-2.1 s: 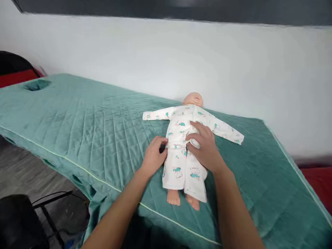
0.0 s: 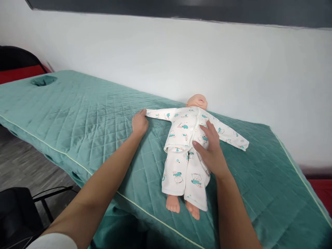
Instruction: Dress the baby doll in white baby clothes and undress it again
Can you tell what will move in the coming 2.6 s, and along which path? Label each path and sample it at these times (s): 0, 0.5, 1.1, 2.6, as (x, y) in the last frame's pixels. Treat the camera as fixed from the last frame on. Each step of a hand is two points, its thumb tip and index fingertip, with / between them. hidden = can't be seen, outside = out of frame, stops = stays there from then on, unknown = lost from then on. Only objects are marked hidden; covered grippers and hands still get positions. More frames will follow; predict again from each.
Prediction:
white printed baby pants: (186, 176) (186, 176) (185, 167) (187, 172)
left hand: (144, 117)/(148, 110) (149, 138)/(154, 131) (163, 190)/(166, 189) (180, 208)/(185, 205)
right hand: (194, 142)/(199, 126) (195, 149)/(198, 135) (180, 196)/(176, 190) (200, 215)/(201, 218)

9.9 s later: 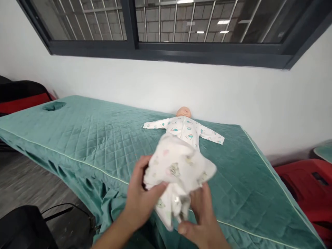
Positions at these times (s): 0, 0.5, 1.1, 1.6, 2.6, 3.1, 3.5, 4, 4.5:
cream patterned baby garment: (176, 174) (214, 173) (244, 172) stops
left hand: (163, 176)/(152, 158) (173, 184)/(178, 172) (167, 135)/(172, 132) (183, 117)/(187, 116) (182, 117)/(187, 116) (183, 117)/(188, 116) (183, 117)/(190, 116) (185, 120)/(186, 118) (185, 121)/(186, 117)

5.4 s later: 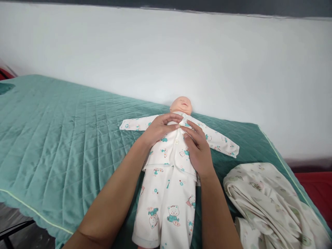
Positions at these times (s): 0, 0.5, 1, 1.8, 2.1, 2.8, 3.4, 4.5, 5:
white printed baby shirt: (174, 145) (175, 145) (176, 147) (175, 144) (175, 145) (174, 146) (174, 147) (173, 151) (174, 151)
left hand: (181, 125)/(183, 119) (182, 125)/(188, 122) (178, 139)/(181, 136) (175, 142)/(178, 134) (175, 144)/(179, 136) (172, 144)/(179, 134) (171, 145)/(177, 135) (177, 146)/(180, 138) (177, 145)/(183, 134)
right hand: (185, 135)/(180, 127) (187, 134)/(185, 130) (189, 134)/(183, 140) (184, 137)/(178, 140) (183, 138)/(178, 141) (178, 143)/(179, 144) (178, 143)/(179, 144) (181, 140)/(179, 146) (182, 138)/(180, 141)

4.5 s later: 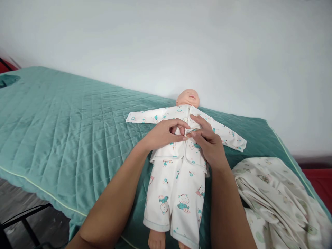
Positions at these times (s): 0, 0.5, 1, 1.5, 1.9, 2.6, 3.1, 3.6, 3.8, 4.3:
white printed baby shirt: (182, 143) (183, 144) (182, 143) (196, 125) (162, 121) (155, 123) (156, 139) stops
left hand: (187, 138)/(189, 130) (186, 138)/(193, 127) (186, 135)/(190, 127) (187, 139)/(182, 136) (156, 106)/(151, 110) (140, 116)/(144, 111) (159, 114)/(160, 108) (160, 113)/(166, 107) (158, 111)/(164, 105) (156, 113)/(168, 108)
right hand: (191, 132)/(188, 138) (192, 130)/(189, 134) (184, 136)/(189, 138) (215, 124)/(211, 127) (199, 127)/(207, 128) (211, 132)/(214, 134) (210, 129)/(215, 119) (211, 123)/(205, 114) (212, 120)/(206, 114) (216, 122)/(209, 111)

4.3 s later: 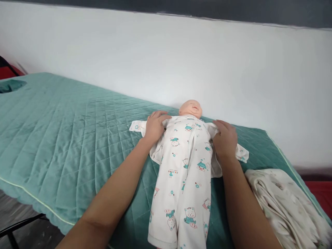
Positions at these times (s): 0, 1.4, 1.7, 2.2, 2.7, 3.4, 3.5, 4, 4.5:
baby doll: (186, 168) (186, 168) (187, 168) (188, 169) (198, 169) (190, 174) (191, 172) (186, 171) (186, 171)
white printed baby shirt: (158, 147) (157, 148) (158, 148) (158, 146) (164, 143) (163, 150) (163, 150) (159, 147) (208, 152)
white printed baby pants: (184, 185) (184, 185) (184, 185) (184, 185) (192, 189) (186, 192) stops
left hand: (159, 122)/(171, 117) (160, 127)/(169, 118) (158, 124)/(165, 115) (157, 119)/(163, 116) (153, 120)/(160, 116) (163, 123)/(168, 117) (164, 122)/(167, 119) (158, 121)/(160, 119) (163, 127)/(166, 118)
right hand: (218, 133)/(211, 122) (194, 128)/(191, 115) (165, 125)/(164, 118) (164, 126)/(165, 122) (178, 116)/(176, 112) (176, 117)/(174, 112) (193, 118)/(192, 113) (217, 134)/(216, 129) (217, 137)/(215, 129)

